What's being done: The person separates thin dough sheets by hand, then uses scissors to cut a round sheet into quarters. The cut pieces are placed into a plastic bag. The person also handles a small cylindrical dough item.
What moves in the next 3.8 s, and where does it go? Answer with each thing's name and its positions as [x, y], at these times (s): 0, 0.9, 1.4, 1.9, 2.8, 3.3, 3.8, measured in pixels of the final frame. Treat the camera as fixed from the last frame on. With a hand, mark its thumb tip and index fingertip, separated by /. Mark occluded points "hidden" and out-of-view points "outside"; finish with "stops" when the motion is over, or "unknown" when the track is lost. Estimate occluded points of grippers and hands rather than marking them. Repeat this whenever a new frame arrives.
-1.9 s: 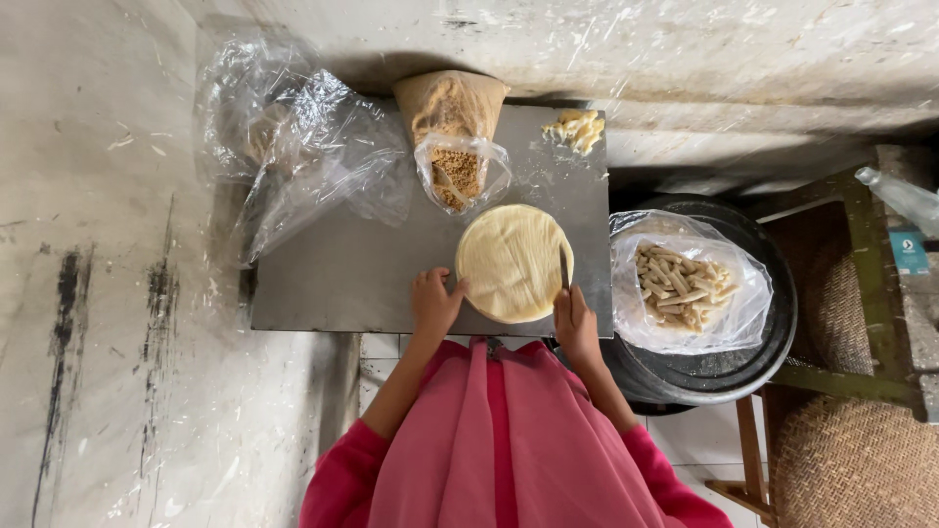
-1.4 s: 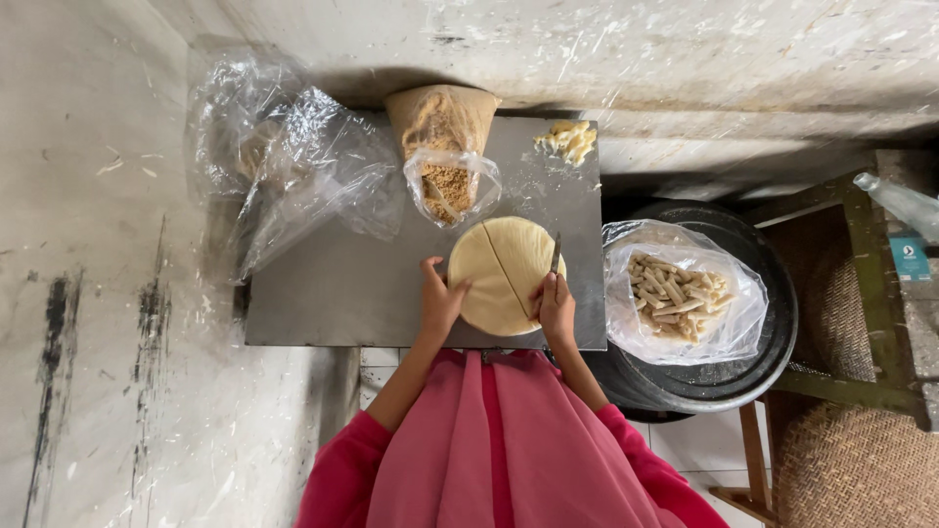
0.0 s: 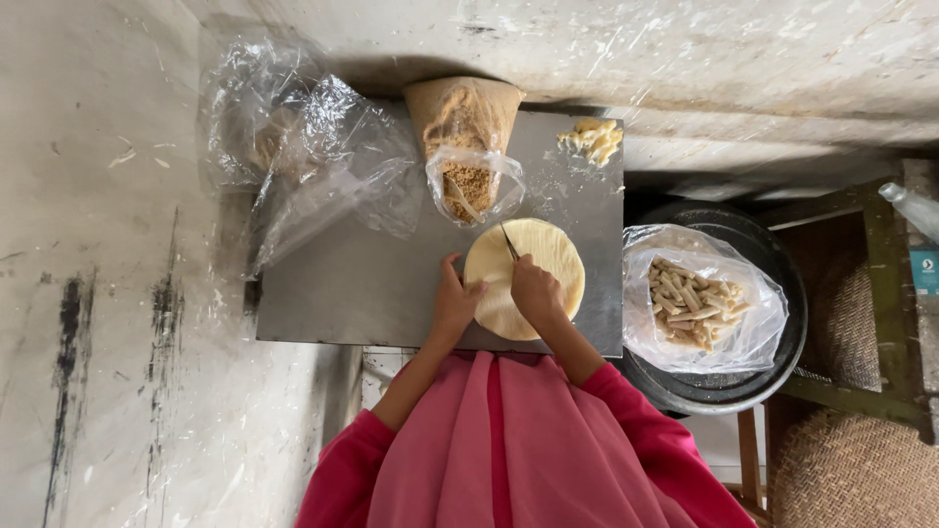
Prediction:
small knife with red handle: [512, 246] [522, 284] [527, 293] [553, 343] [507, 277] [558, 287] [620, 274]
stack of thin dough sheets: [524, 277] [522, 284] [523, 283] [526, 284] [547, 257] stops
cut stack of dough sheets: hidden hidden hidden hidden [471, 300] [532, 292] [565, 271]
left hand: [485, 285]/[456, 257] [483, 286]/[460, 265] [481, 285]/[460, 265] [486, 287]/[465, 272] [475, 297]/[471, 271] [512, 305]/[516, 291] [550, 242]/[544, 229]
right hand: [516, 265]/[526, 274] [527, 304]/[535, 306] [533, 322]/[545, 327] [558, 365]/[571, 368] [512, 295]/[508, 265] [549, 307]/[563, 293] [607, 288]/[611, 294]

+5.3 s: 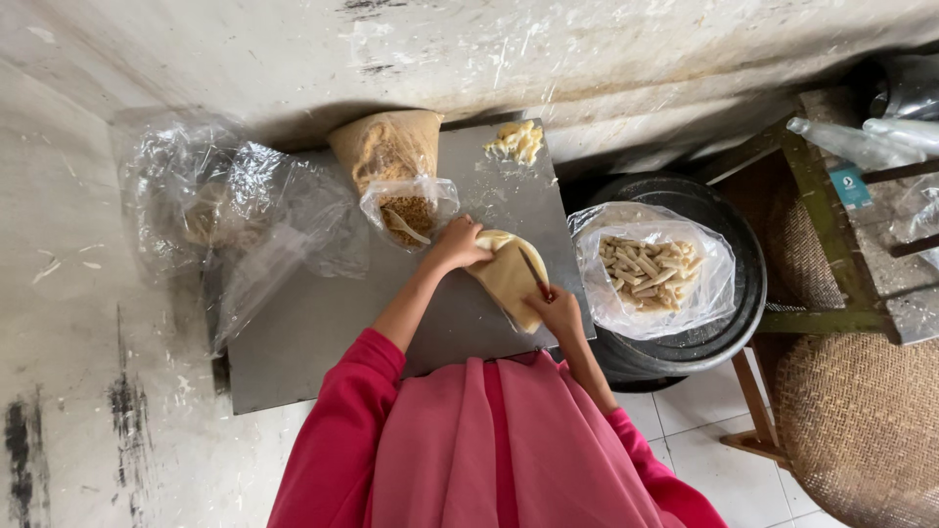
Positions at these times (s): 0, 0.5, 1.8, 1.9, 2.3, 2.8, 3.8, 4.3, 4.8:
small knife with red handle: [540, 282] [526, 225] [462, 285] [462, 285] [467, 287] [469, 294] [479, 301] [476, 304] [497, 334]
stack of thin dough sheets: [511, 276] [489, 263] [462, 297] [464, 296] [468, 294] [468, 294] [473, 293] [468, 290] [475, 293]
left hand: [492, 260]/[478, 236] [465, 268]/[447, 253] [444, 269]/[473, 268] [451, 270]/[474, 271] [452, 276]/[475, 273] [451, 279]/[478, 271] [456, 292]/[478, 269] [454, 288]/[476, 267] [459, 281]/[478, 264]
right hand: [522, 297]/[535, 290] [526, 256]/[542, 238] [471, 305]/[481, 303] [470, 304]/[480, 304] [474, 307]/[482, 307] [481, 317]/[488, 313] [491, 328]/[496, 325] [489, 328]/[496, 329] [507, 358]/[518, 357]

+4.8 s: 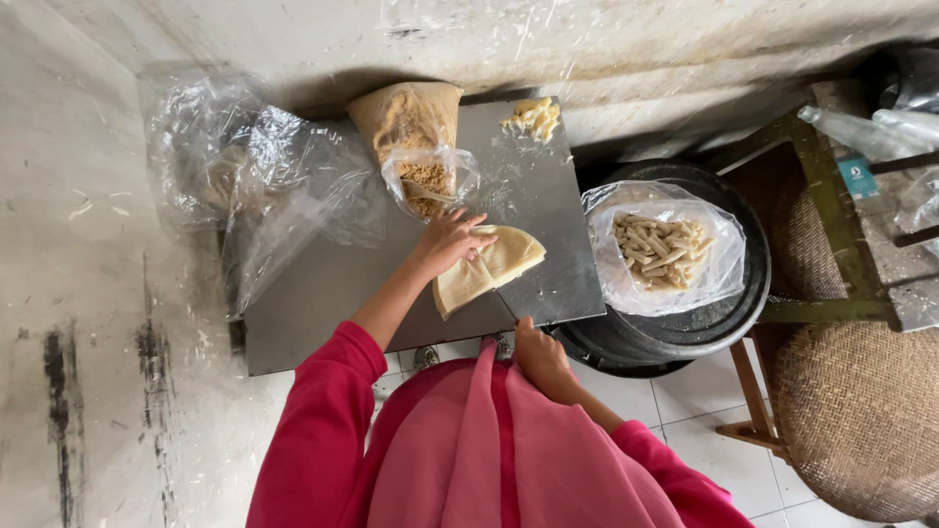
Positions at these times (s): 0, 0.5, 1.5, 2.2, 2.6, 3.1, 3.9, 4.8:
small knife with red handle: [508, 308] [510, 281] [508, 267] [471, 247] [474, 256] [480, 274] [488, 290] [303, 274]
stack of thin dough sheets: [489, 265] [484, 259] [505, 249] stops
cut stack of dough sheets: hidden hidden [441, 265] [445, 265] [450, 263] [452, 266] [442, 272] [266, 334]
left hand: [472, 254]/[493, 238] [457, 276]/[428, 263] [446, 261]/[431, 239] [443, 257]/[426, 245] [444, 262]/[423, 249] [444, 262]/[422, 250] [432, 265]/[410, 252] [259, 337]/[238, 326]
right hand: [517, 332]/[527, 332] [524, 308]/[533, 311] [516, 284]/[524, 290] [480, 268]/[489, 271] [480, 282]/[486, 279] [492, 299]/[499, 294] [497, 311]/[510, 315] [324, 287]/[312, 285]

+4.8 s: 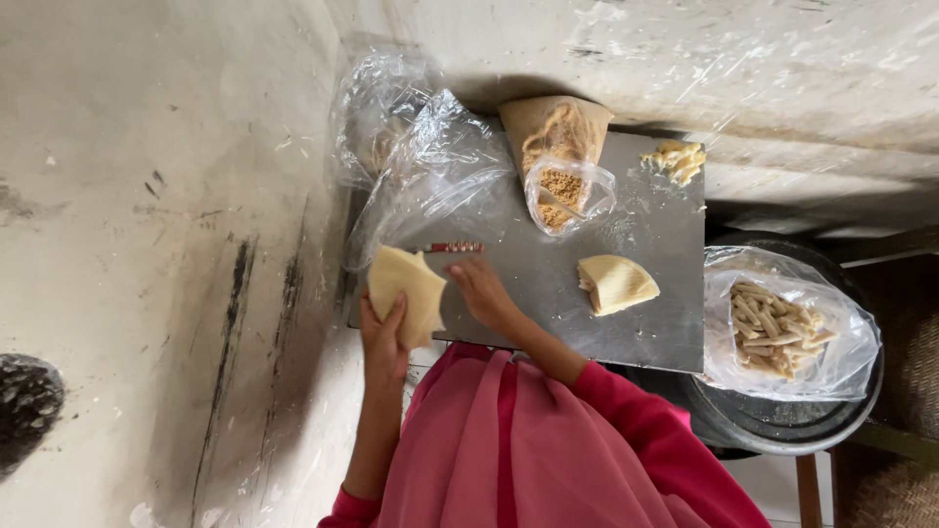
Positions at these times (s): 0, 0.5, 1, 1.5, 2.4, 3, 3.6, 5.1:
cut stack of dough sheets: [405, 295] [474, 271] [554, 296] [605, 294] [567, 304] [499, 277] [478, 250] [512, 279]
clear plastic bag: [425, 179] [425, 179] [423, 194] [454, 265] [465, 275] [489, 236] [501, 242] [514, 273]
left hand: [402, 296]/[381, 280] [475, 280]/[441, 260] [467, 196]/[470, 189] [481, 303]/[487, 254] [513, 295]/[520, 285] [536, 317]/[535, 298] [479, 315]/[486, 305] [482, 243]/[478, 232]
right hand: [458, 269]/[445, 264] [497, 272]/[500, 259] [577, 291]/[575, 270] [635, 294]/[630, 274] [573, 291]/[565, 263] [515, 270]/[505, 256] [492, 222]/[485, 212] [526, 263]/[516, 257]

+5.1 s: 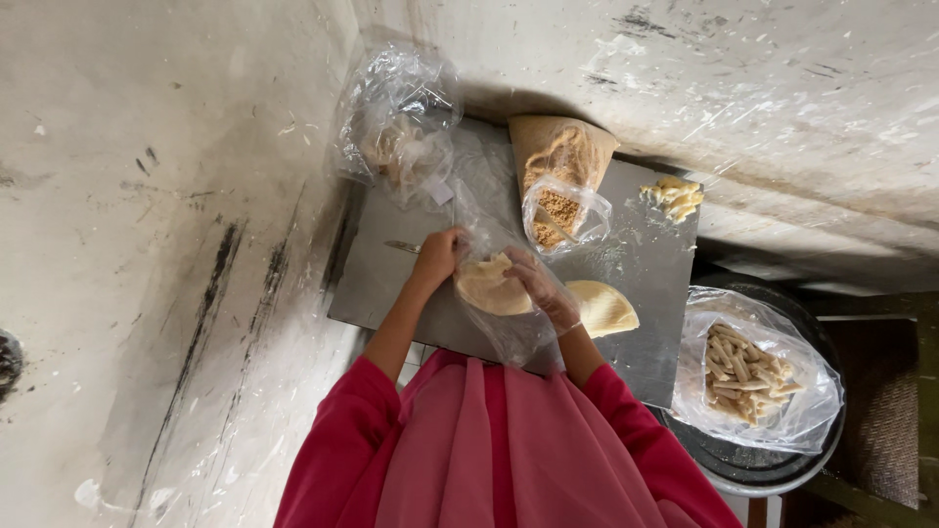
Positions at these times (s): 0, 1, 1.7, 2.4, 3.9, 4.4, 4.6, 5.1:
cut stack of dough sheets: [493, 285] [467, 253] [479, 252] [479, 252] [479, 252] [485, 246] stops
left hand: [468, 245]/[466, 233] [404, 246]/[400, 244] [416, 256]/[396, 240] [531, 316]/[509, 284] [448, 290]/[430, 286] [482, 263]/[472, 269] [489, 256]/[483, 256] [467, 253]/[466, 250]
right hand: [509, 271]/[500, 263] [486, 241]/[492, 221] [606, 310]/[612, 286] [637, 307]/[646, 301] [580, 307]/[571, 303] [527, 258]/[527, 245] [525, 285]/[521, 276] [512, 321]/[502, 315]

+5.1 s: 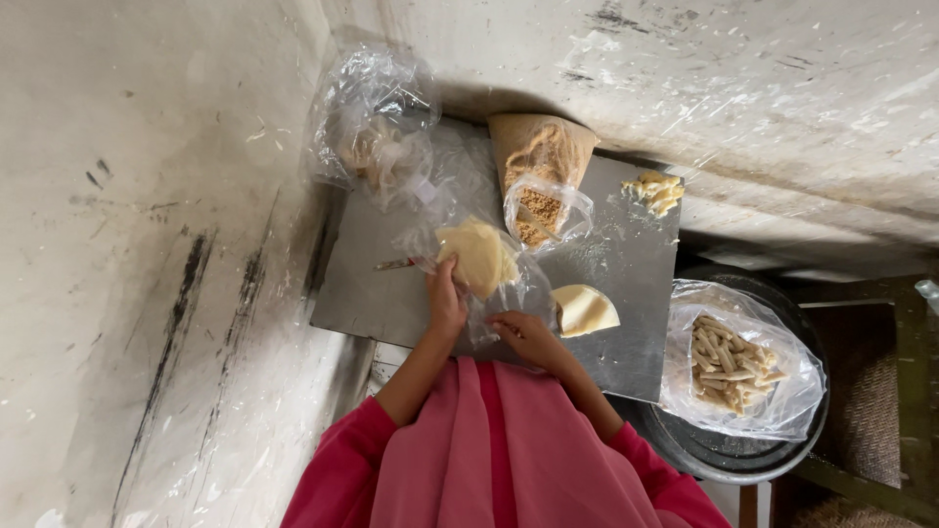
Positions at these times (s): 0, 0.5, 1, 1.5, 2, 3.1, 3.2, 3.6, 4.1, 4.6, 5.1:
stack of thin dough sheets: [584, 309] [584, 309] [570, 307] [587, 309] [566, 305] [525, 290] [519, 291] [524, 288] [532, 287] [524, 287] [533, 290]
cut stack of dough sheets: [474, 254] [405, 272] [394, 272] stops
clear plastic bag: [481, 276] [399, 259] [390, 258] [393, 266] stops
single thin dough wedge: hidden hidden hidden hidden hidden hidden hidden [529, 282] [609, 273] [588, 304] [592, 306]
left hand: [452, 257]/[451, 254] [381, 265]/[362, 256] [363, 270]/[336, 261] [476, 327]/[471, 307] [549, 309]/[542, 288] [495, 309]/[485, 296] [500, 310]/[486, 296] [518, 306]/[499, 297] [512, 293]/[503, 292] [493, 283]/[482, 277] [544, 304]/[541, 290]
right hand: [498, 323]/[488, 318] [456, 230]/[436, 233] [578, 307]/[584, 282] [581, 312]/[596, 276] [592, 315]/[603, 273] [519, 300]/[519, 296] [535, 284]/[533, 281] [547, 278]/[543, 276] [638, 266]/[634, 263] [609, 306]/[612, 299] [614, 312]/[628, 305]

